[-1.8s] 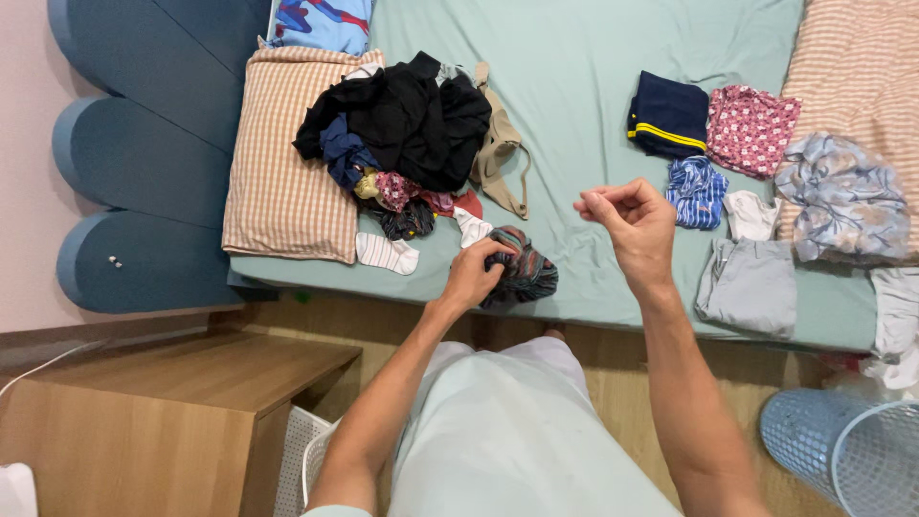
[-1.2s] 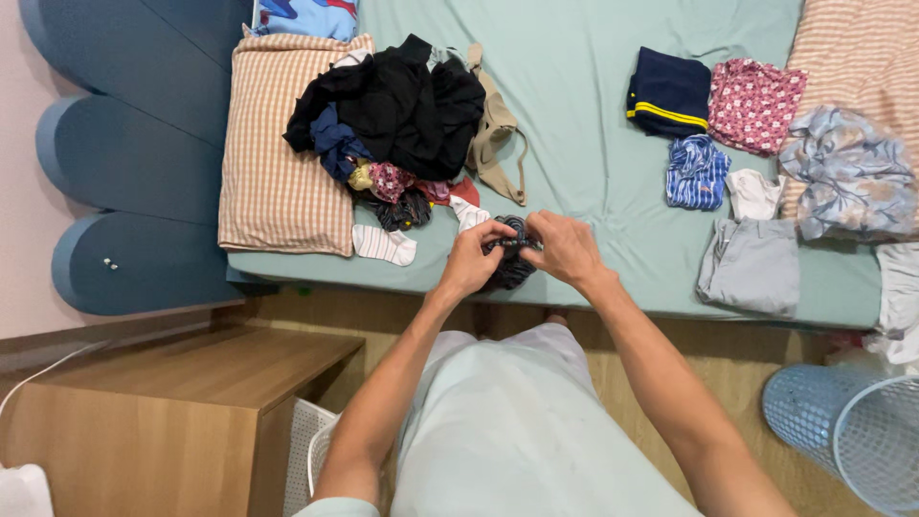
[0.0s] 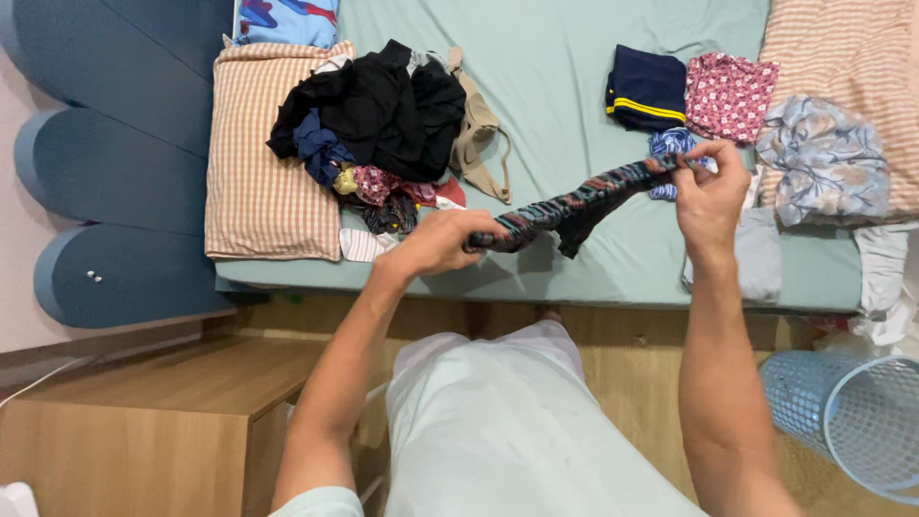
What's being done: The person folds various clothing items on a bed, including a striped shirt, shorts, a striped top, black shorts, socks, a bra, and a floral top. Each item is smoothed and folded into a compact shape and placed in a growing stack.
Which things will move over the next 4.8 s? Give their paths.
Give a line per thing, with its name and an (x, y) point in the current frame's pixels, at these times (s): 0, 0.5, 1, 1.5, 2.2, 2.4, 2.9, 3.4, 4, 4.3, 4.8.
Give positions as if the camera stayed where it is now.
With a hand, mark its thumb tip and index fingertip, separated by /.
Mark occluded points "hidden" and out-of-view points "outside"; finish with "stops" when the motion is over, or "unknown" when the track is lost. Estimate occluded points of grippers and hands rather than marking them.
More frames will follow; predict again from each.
multicolored striped shorts: (572, 210) (528, 259) (564, 221) (577, 152) (538, 202) (545, 191) (546, 196) (635, 149) (718, 97) stops
left hand: (483, 257)/(503, 233) (544, 238)/(537, 219) (547, 178)/(545, 159) (549, 198)/(560, 180) (529, 240)/(526, 233) (530, 195)/(517, 192) (546, 215)/(529, 213) (647, 140)/(632, 130) (652, 171)/(638, 169) (592, 200)/(581, 208) (456, 192)/(457, 197)
right hand: (674, 157)/(683, 158) (530, 239)/(533, 216) (602, 186)/(601, 164) (632, 212)/(627, 188) (578, 233)/(573, 220) (590, 186)/(599, 179) (560, 237)/(545, 249) (669, 133)/(652, 127) (713, 165)/(698, 167) (648, 183)/(629, 185) (558, 196)/(544, 202)

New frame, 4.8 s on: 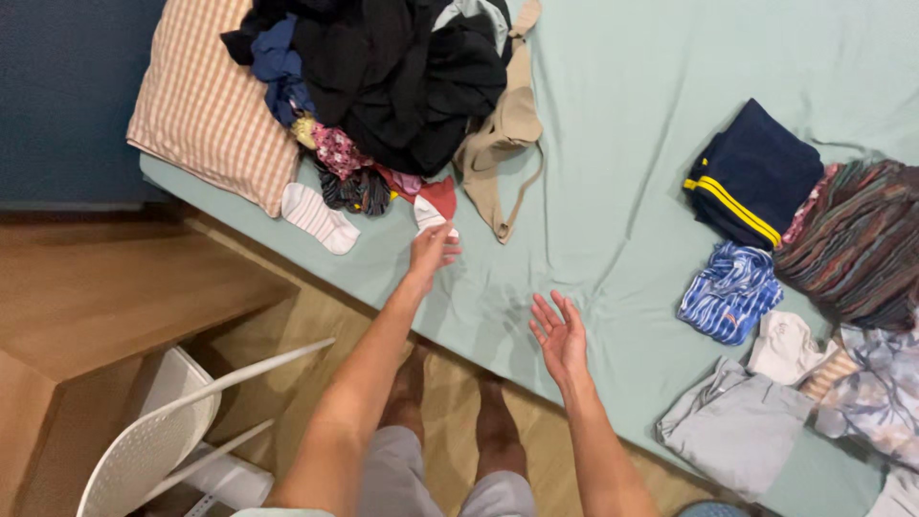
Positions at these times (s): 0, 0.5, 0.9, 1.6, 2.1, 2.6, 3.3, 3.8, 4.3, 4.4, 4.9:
black drawstring shorts: (438, 98) (415, 85) (458, 198) (498, 274) (443, 335) (453, 360) (498, 293) (491, 312) (509, 311) (517, 327) (478, 370)
left hand: (450, 224)/(452, 226) (408, 115)/(409, 140) (477, 272)/(447, 290) (416, 309)/(409, 235) (458, 321)/(451, 334) (390, 348)/(436, 407) (382, 287)/(434, 283) (373, 268)/(400, 239) (410, 296)/(413, 256) (425, 309)/(431, 283) (427, 339)/(453, 338)
right hand: (570, 302)/(552, 293) (510, 290)/(500, 281) (508, 274)/(476, 266) (471, 300)/(504, 266) (440, 374)/(489, 338) (490, 359)/(467, 320) (527, 365)/(556, 332) (615, 364)/(589, 327) (621, 445)/(594, 359) (580, 437)/(546, 361) (531, 365)/(541, 329)

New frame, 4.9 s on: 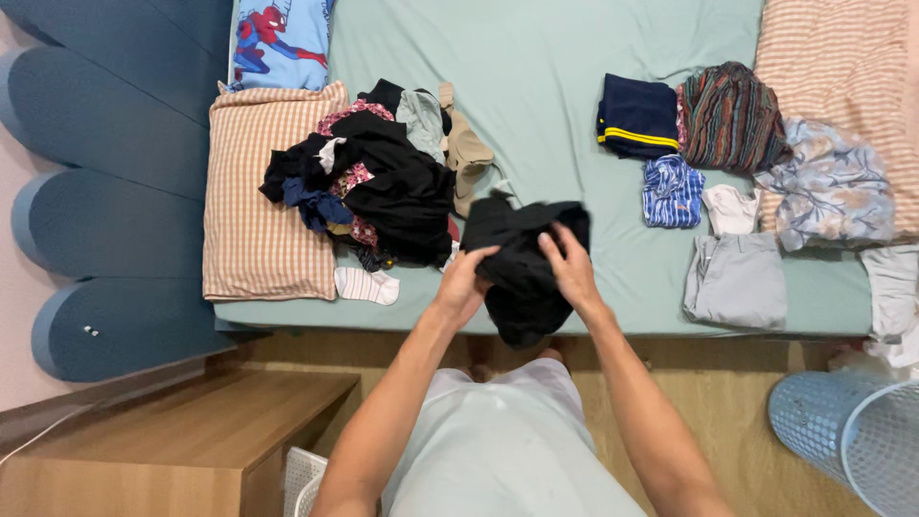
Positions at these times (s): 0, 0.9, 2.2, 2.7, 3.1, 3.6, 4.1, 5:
black drawstring shorts: (524, 266) (504, 267) (534, 277) (538, 252) (506, 267) (483, 282) (489, 267) (507, 277)
left hand: (488, 242)/(502, 237) (484, 259)/(477, 248) (487, 255)/(497, 255) (536, 313)/(534, 279) (467, 222)/(464, 216) (397, 251)/(401, 239) (417, 246)/(409, 245) (456, 261)/(472, 236)
right hand: (551, 244)/(547, 231) (540, 269)/(537, 249) (509, 286)/(507, 252) (524, 253)/(526, 227) (515, 300)/(520, 293) (558, 296)/(546, 281) (560, 272)/(561, 263) (563, 280)/(561, 261)

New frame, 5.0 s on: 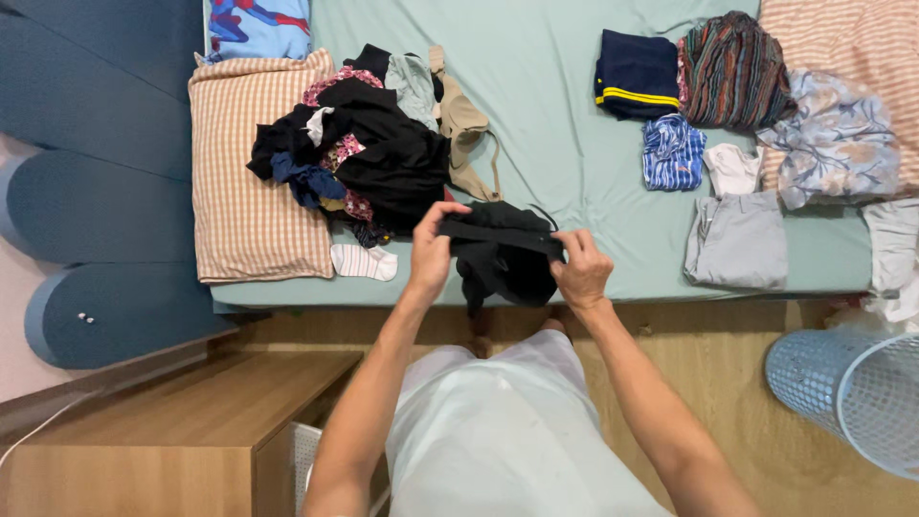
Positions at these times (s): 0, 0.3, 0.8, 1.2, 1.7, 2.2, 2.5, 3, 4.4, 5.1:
black drawstring shorts: (503, 254) (492, 240) (510, 240) (482, 243) (520, 248) (533, 251) (521, 254) (518, 259) (527, 262) (584, 266)
left hand: (450, 240)/(465, 213) (387, 225)/(403, 191) (428, 252)/(427, 240) (375, 228)/(368, 220) (408, 249)/(430, 240) (457, 259)/(452, 241) (469, 244)/(454, 233) (499, 228)/(480, 234) (524, 238)/(508, 238) (567, 216)/(582, 202)
right hand: (559, 255)/(557, 236) (590, 241)/(610, 221) (586, 221)/(593, 209) (595, 247)/(591, 219) (625, 242)/(612, 234) (625, 249)/(608, 237) (579, 265)/(595, 246) (539, 263)/(533, 246) (521, 270)/(536, 240) (622, 248)/(616, 225)

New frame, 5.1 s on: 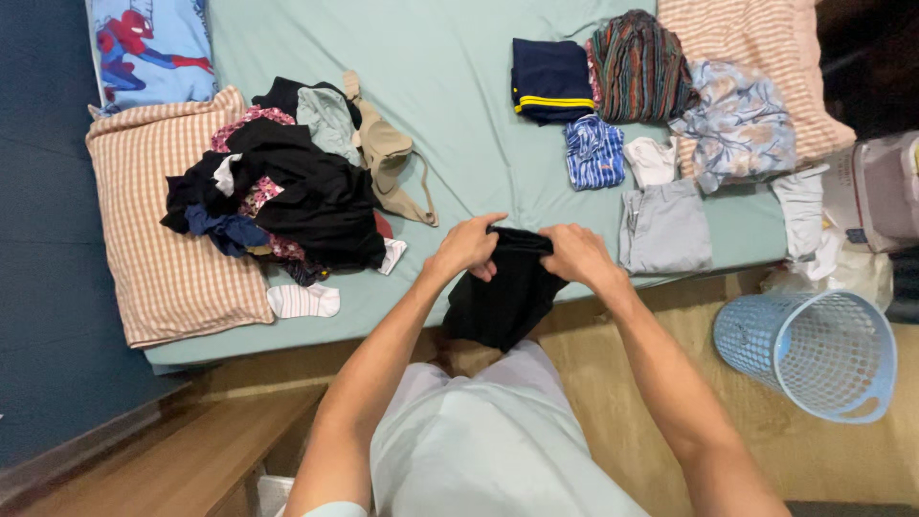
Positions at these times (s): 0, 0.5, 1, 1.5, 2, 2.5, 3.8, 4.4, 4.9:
black drawstring shorts: (505, 287) (553, 132) (527, 229) (515, 210) (521, 216) (609, 208) (644, 220) stops
black drawstring garment with white tag: (316, 197) (316, 197) (316, 197) (316, 197) (316, 197) (316, 197) (316, 197) (270, 186) (301, 184)
left hand: (488, 234)/(503, 215) (521, 206)/(521, 182) (520, 280)/(515, 288) (492, 192)/(480, 197) (512, 206)/(492, 212) (604, 194)/(596, 195) (472, 265)/(466, 264) (305, 212)/(294, 238) (368, 201)/(377, 219)
right hand: (548, 256)/(540, 233) (588, 203)/(571, 176) (564, 275)/(547, 272) (541, 173)/(539, 163) (547, 211)/(554, 213) (638, 204)/(637, 205) (518, 257)/(516, 251) (473, 255)/(473, 249) (443, 266)/(443, 258)

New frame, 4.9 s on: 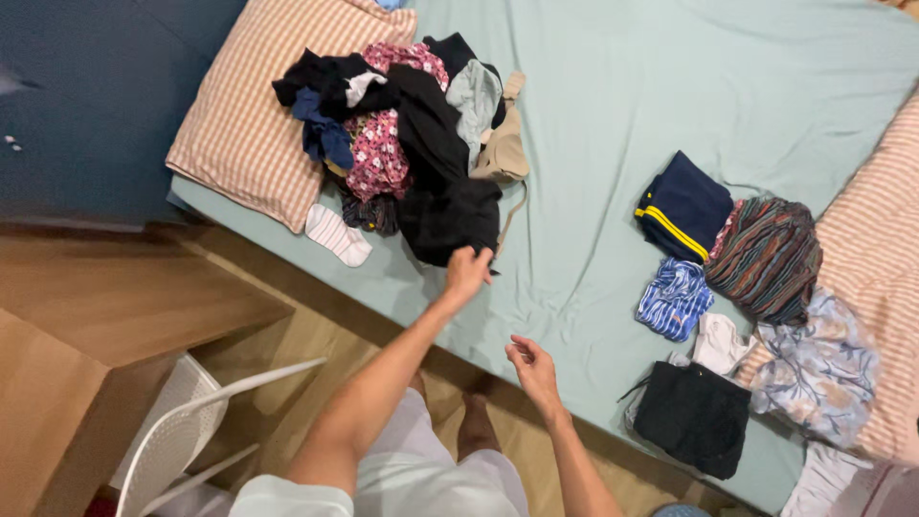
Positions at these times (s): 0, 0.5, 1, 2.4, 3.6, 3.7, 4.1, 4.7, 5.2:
black drawstring garment with white tag: (442, 187) (606, 347) (650, 381) (645, 404) (677, 351) (656, 361) (758, 414) (698, 455) (683, 429)
left hand: (490, 246)/(485, 266) (611, 358)/(592, 389) (627, 363)/(621, 361) (564, 323)/(578, 327) (605, 373)/(629, 370) (616, 383)/(629, 394) (609, 381)/(611, 377) (620, 353)/(625, 355) (587, 257)/(603, 273)
right hand: (510, 348)/(513, 337) (580, 342)/(581, 339) (685, 381)/(688, 357) (711, 468)/(707, 416) (704, 380)/(733, 349) (684, 369)/(713, 334) (743, 447)/(783, 387) outside/(746, 485) (729, 489)/(734, 436)

